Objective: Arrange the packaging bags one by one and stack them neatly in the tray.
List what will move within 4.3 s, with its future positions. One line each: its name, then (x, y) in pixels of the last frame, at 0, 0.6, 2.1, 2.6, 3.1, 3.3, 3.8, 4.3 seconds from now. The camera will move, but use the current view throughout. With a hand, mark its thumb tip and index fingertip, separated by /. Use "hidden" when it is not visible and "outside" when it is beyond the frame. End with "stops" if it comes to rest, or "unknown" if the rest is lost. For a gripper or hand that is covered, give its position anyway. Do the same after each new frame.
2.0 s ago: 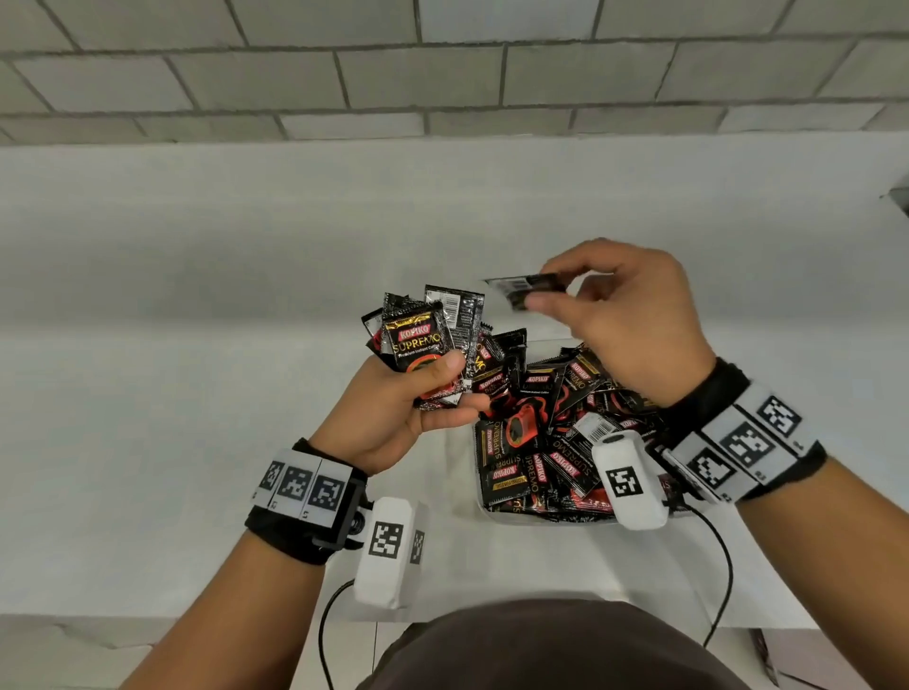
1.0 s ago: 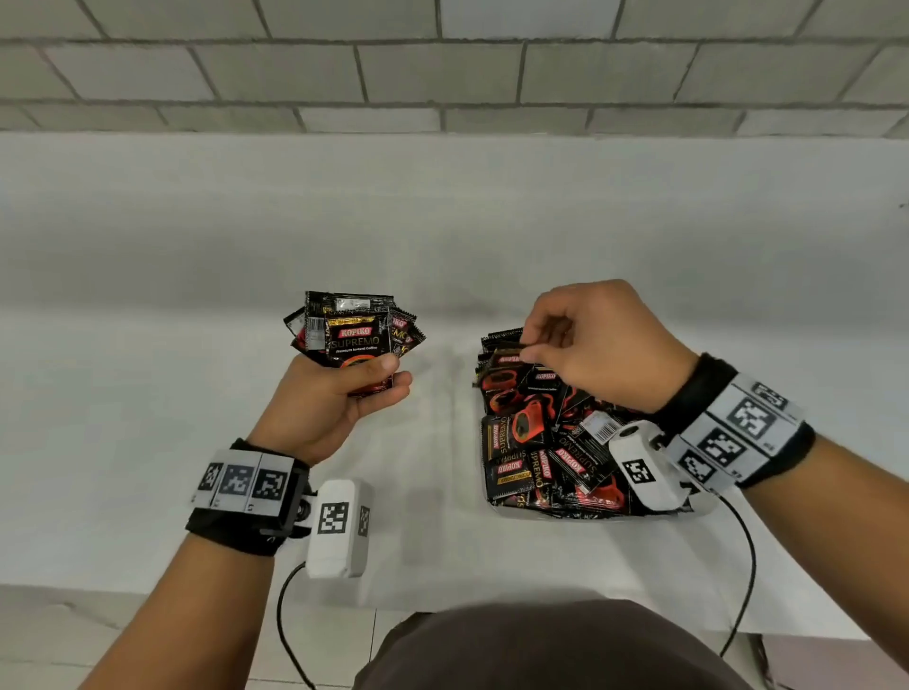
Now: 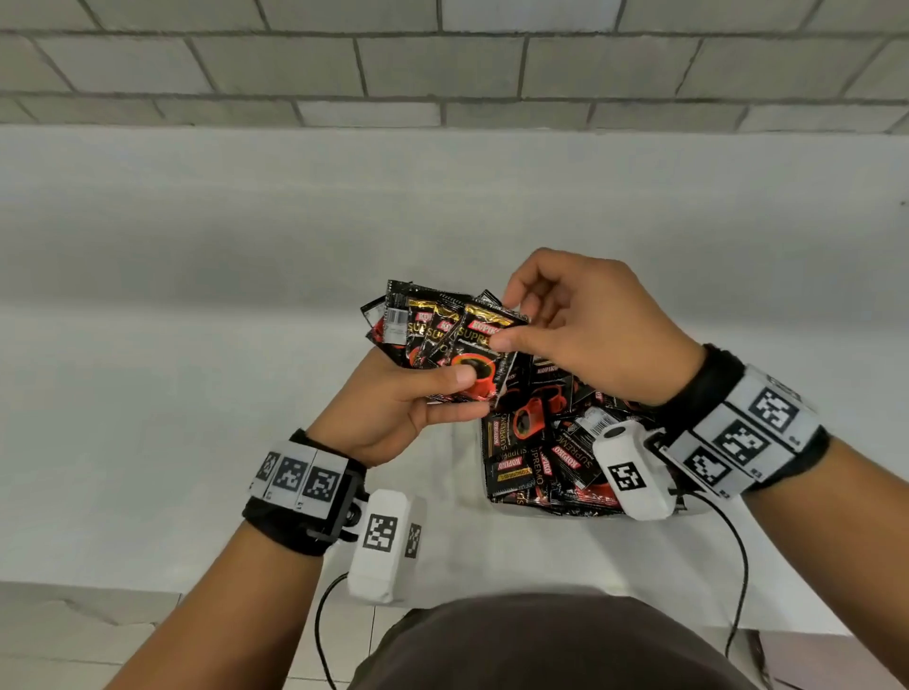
bunch of black coffee sachets: (426, 334) (359, 325) (432, 338) (425, 325) (367, 327) (372, 324) (389, 330) (411, 326)
black coffee sachet: (483, 354) (507, 366) hidden hidden hidden hidden hidden hidden
black coffee sachet: hidden (408, 336) (515, 285) (489, 347) (508, 362) (506, 376) (503, 395) hidden
black coffee sachet: hidden hidden (472, 360) (445, 350) (419, 340) (424, 339) (441, 346) (484, 340)
left hand: (469, 372)/(476, 329) (394, 334)/(408, 315) (450, 346)/(468, 334) (467, 362)/(471, 320) (406, 348)/(410, 323) (408, 346)/(415, 324) (416, 359)/(430, 325) (450, 364)/(457, 315)
right hand: (489, 343)/(506, 305) (525, 351)/(522, 343) (541, 277)/(556, 270) (506, 327)/(505, 303) (530, 345)/(529, 336) (529, 351)/(531, 348) (518, 374)/(523, 375) (496, 330)/(508, 312)

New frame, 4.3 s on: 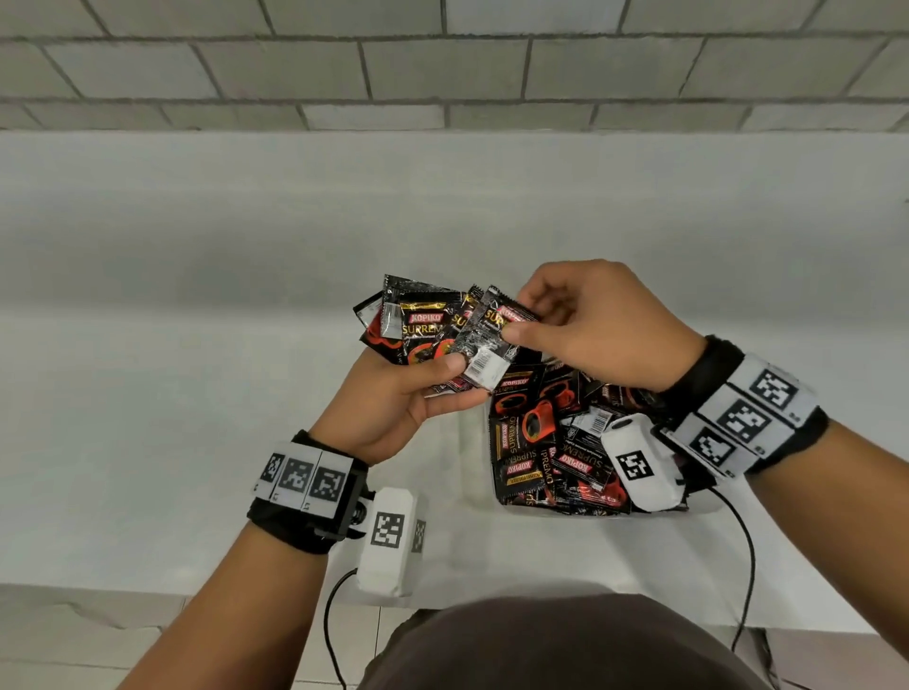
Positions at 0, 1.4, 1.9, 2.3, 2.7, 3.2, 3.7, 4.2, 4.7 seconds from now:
bunch of black coffee sachets: (419, 327) (385, 329) (387, 327) (387, 323) (398, 321) (391, 317) (398, 325) (393, 323) (398, 318)
black coffee sachet: (493, 340) (512, 389) (514, 394) (510, 397) (512, 394) (512, 394) hidden hidden hidden
black coffee sachet: hidden (439, 336) (442, 334) (443, 330) (457, 328) (509, 327) (532, 345) (514, 393) (511, 402)
black coffee sachet: hidden (395, 334) (397, 331) (397, 327) (411, 330) (407, 339) (407, 348) (402, 347) (410, 345)
left hand: (459, 364)/(464, 316) (429, 350)/(428, 318) (430, 352)/(431, 319) (432, 348)/(434, 315) (440, 345)/(450, 320) (431, 347)/(437, 315) (424, 352)/(434, 331) (419, 350)/(429, 330) (412, 360)/(438, 331)
right hand: (504, 330)/(516, 312) (515, 377)/(527, 372) (520, 381)/(531, 368) (503, 386)/(519, 380) (492, 339)/(501, 340) (543, 304)/(543, 299) (563, 309)/(562, 302) (541, 375)/(527, 378) (515, 380)/(520, 378)

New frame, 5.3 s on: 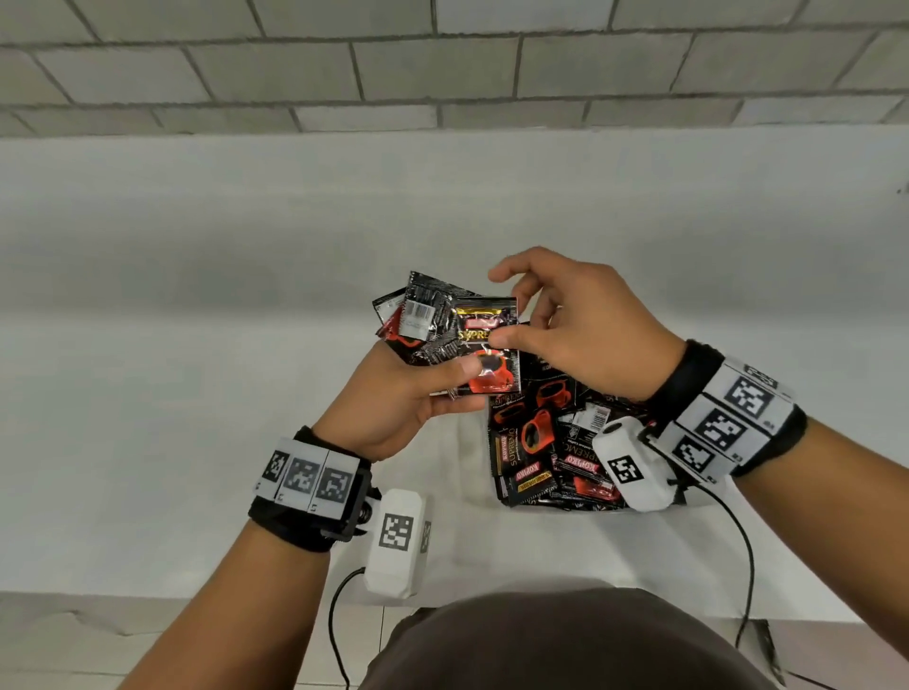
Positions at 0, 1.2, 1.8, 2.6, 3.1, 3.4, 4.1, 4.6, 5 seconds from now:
bunch of black coffee sachets: (423, 322) (377, 319) (379, 314) (418, 318) (420, 337) (404, 341) (539, 482) (560, 488) (555, 502)
black coffee sachet: (487, 346) (506, 401) (501, 397) hidden hidden hidden hidden hidden hidden
black coffee sachet: hidden (428, 342) (429, 339) (507, 349) (499, 347) (506, 355) (513, 388) (513, 394) hidden
left hand: (472, 361)/(479, 320) (413, 343)/(419, 321) (416, 338)/(423, 316) (454, 335)/(466, 315) (453, 369)/(482, 329) (446, 353)/(446, 350) (517, 485)/(529, 449) (561, 503)/(537, 450) (534, 511)/(544, 452)
right hand: (489, 337)/(492, 286) (503, 412)/(532, 372) (497, 409)/(508, 344) (516, 328)/(510, 309) (508, 335)/(492, 268) (524, 355)/(519, 326) (522, 384)/(525, 375) (518, 394)/(534, 379) (510, 389)/(539, 377)

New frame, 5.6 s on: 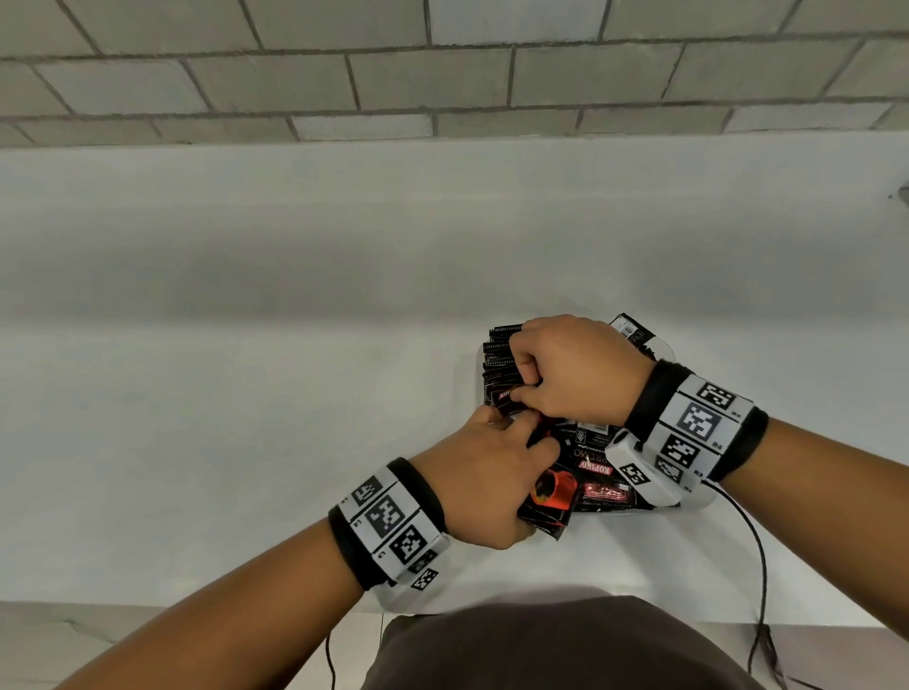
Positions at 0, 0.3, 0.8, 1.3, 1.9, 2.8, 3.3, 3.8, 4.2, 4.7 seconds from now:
bunch of black coffee sachets: (550, 499) (553, 511) (542, 479) (454, 371) (461, 350) (392, 312) (410, 334) (415, 332) (430, 324) (428, 370)
black coffee sachet: hidden hidden hidden (465, 367) (522, 277) (511, 391) (503, 413) (502, 422) hidden hidden
black coffee sachet: hidden hidden hidden hidden (465, 376) (406, 330) (418, 352) (433, 353) (471, 361) (564, 329)
left hand: (532, 524)/(543, 452) (531, 528)/(546, 458) (555, 515)/(533, 448) (484, 347)/(516, 367) (472, 350)/(501, 358) (419, 333)/(423, 314) (429, 361)/(435, 341) (421, 378)/(444, 351) (450, 365)/(458, 350) (440, 379)/(468, 365)
right hand: (513, 391)/(533, 381) (503, 394)/(535, 374) (508, 408)/(538, 371) (517, 355)/(502, 315) (543, 267)/(541, 256) (522, 376)/(524, 355) (513, 402)/(525, 396) (495, 410)/(519, 383) (486, 342)/(485, 285) (565, 337)/(548, 317)

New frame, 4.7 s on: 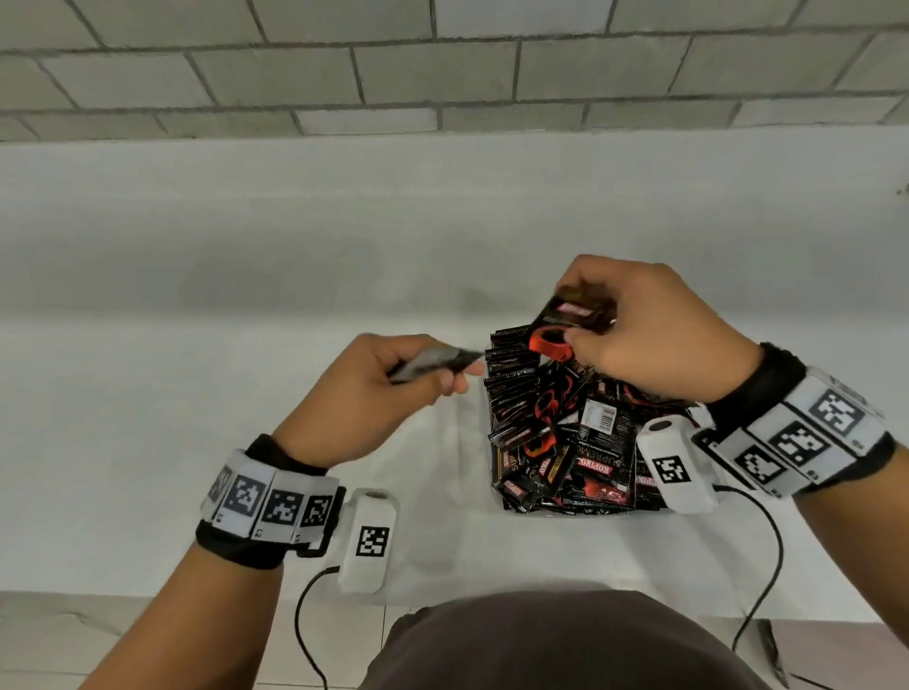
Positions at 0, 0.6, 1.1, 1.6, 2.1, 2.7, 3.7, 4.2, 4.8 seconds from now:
bunch of black coffee sachets: (433, 364) (474, 376) (458, 356) (495, 371) (495, 376) (489, 370) stops
black coffee sachet: (570, 323) (542, 377) (516, 402) hidden hidden hidden hidden hidden hidden
left hand: (446, 373)/(474, 359) (509, 416)/(478, 379) (505, 415)/(462, 363) (503, 402)/(494, 366) (502, 407)/(499, 367) (500, 401)/(489, 363) stops
right hand: (571, 332)/(554, 312) (562, 365)/(546, 355) (534, 394)/(531, 387) (504, 430)/(545, 416) (524, 477)/(519, 430) (503, 482)/(508, 428) (540, 477)/(493, 427) (538, 457)/(510, 424) (571, 494)/(506, 448)

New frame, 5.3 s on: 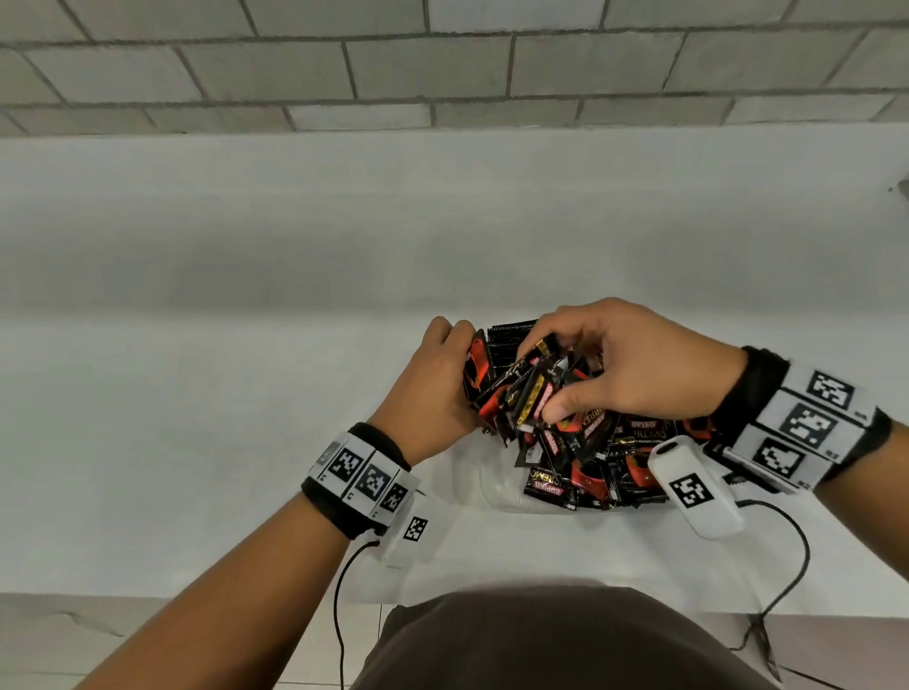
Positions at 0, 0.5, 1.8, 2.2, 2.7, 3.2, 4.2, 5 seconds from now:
bunch of black coffee sachets: (476, 366) (446, 360) hidden hidden hidden hidden hidden hidden
handful of black and red coffee sachets: (533, 391) (565, 357) (465, 310) (434, 309) (385, 327) (393, 336) (373, 344) (403, 365)
black coffee sachet: hidden hidden (531, 326) (550, 319) (506, 418) (501, 428) hidden hidden
left hand: (491, 413)/(475, 368) (497, 417)/(456, 366) (480, 322)/(509, 304) (448, 325)/(470, 305) (397, 341)/(409, 314) (404, 349)/(419, 327) (383, 355)/(394, 326) (414, 381)/(433, 363)
right hand: (543, 418)/(515, 363) (571, 359)/(562, 315) (515, 334)/(507, 264) (541, 307)/(532, 291) (510, 420)/(522, 403) (511, 428)/(530, 364) (496, 432)/(455, 359) (497, 415)/(479, 310)

